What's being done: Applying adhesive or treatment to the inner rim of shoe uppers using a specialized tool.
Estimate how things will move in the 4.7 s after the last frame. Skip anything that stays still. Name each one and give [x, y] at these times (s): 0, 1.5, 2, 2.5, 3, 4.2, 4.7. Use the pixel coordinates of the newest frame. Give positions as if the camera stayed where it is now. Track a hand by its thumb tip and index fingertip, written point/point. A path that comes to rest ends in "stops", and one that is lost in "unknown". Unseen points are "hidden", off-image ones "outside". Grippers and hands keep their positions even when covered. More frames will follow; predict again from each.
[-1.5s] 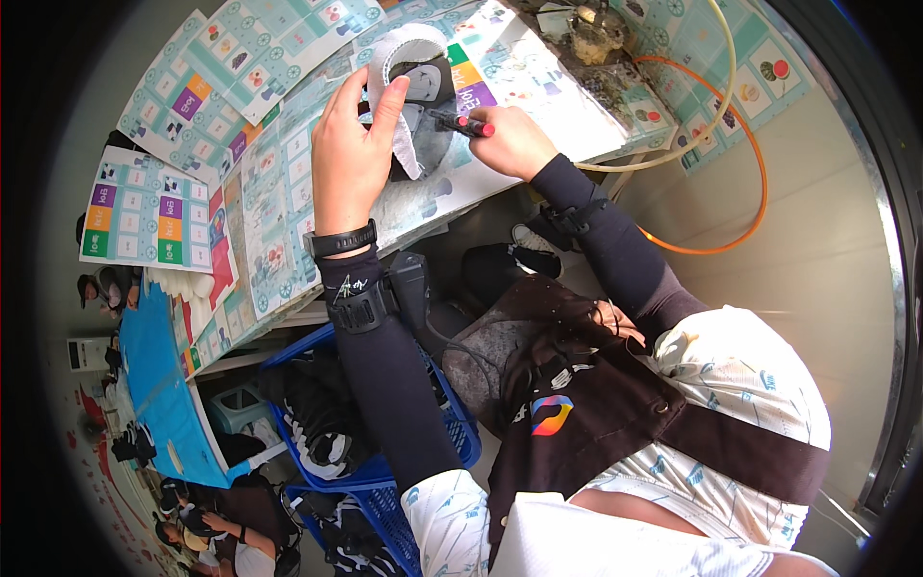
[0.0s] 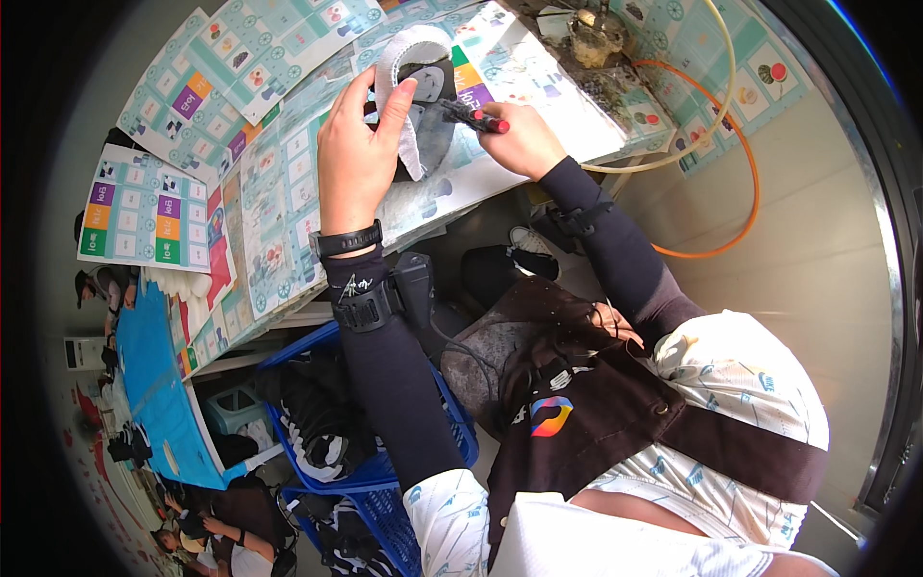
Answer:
black and white shoe upper: [418, 98] [417, 103] [417, 105] [415, 107] [413, 108] [406, 113] [403, 114]
left hand: [409, 82]/[378, 69] [412, 88]/[380, 78] [413, 89]/[378, 79] [410, 94]/[375, 82] [404, 96]/[373, 80] [394, 104]/[370, 93] [391, 105]/[368, 94]

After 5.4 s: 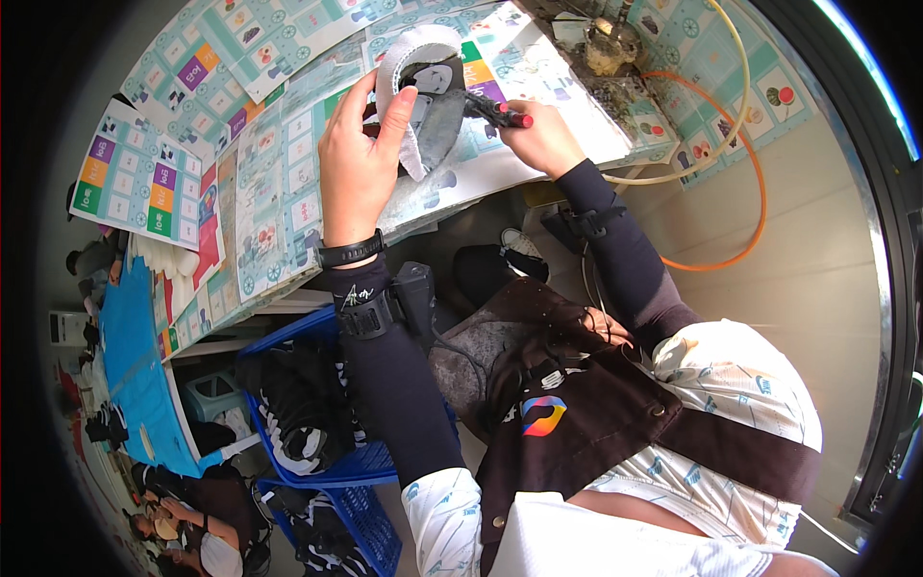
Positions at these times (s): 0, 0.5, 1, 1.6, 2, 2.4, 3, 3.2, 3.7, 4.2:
black and white shoe upper: [421, 100] [419, 102] [420, 103] [405, 120] [402, 128] stops
spray gun with red knobs and hoses: [499, 113] [491, 124] [497, 113] [480, 125] [465, 133] [457, 140] [472, 125] [470, 134] [475, 132] [470, 145]
left hand: [410, 89]/[381, 70] [409, 91]/[383, 75] [408, 94]/[378, 75] [379, 127]/[357, 109] [362, 146]/[351, 126] [365, 148]/[352, 126] [367, 150]/[352, 129] stops
right hand: [507, 125]/[498, 116] [506, 131]/[499, 129] [510, 124]/[499, 116] [492, 135]/[489, 135] [477, 142]/[476, 138] [463, 145]/[471, 150] [486, 132]/[481, 134] [486, 142]/[478, 141] [488, 140]/[481, 137] [480, 160]/[479, 149]

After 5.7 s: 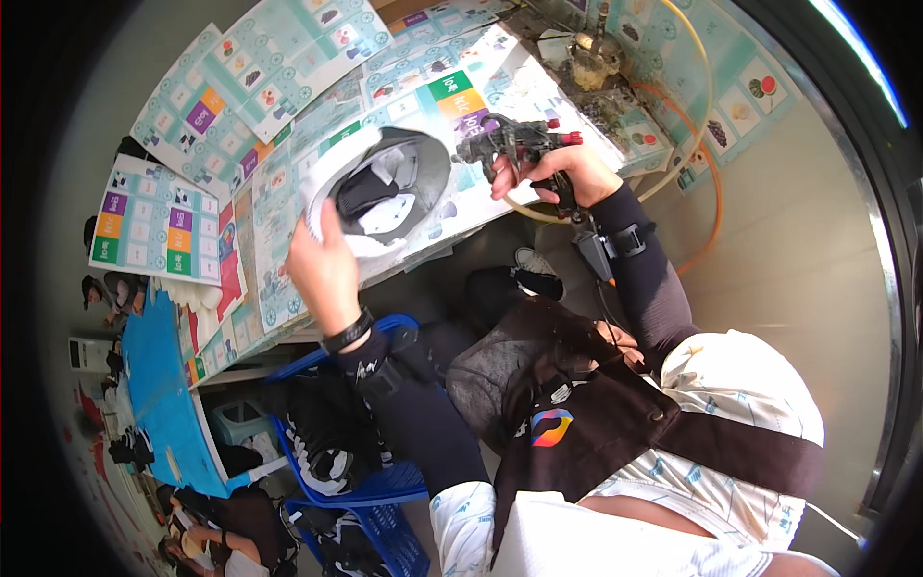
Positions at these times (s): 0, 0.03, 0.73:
black and white shoe upper: [378, 189] [373, 197] [263, 307]
spray gun with red knobs and hoses: [519, 144] [523, 145] [689, 180]
left hand: [334, 192]/[323, 198] [325, 198]/[316, 206] [271, 414]/[237, 406]
right hand: [546, 165]/[511, 156] [561, 166]/[520, 158] [698, 210]/[689, 207]

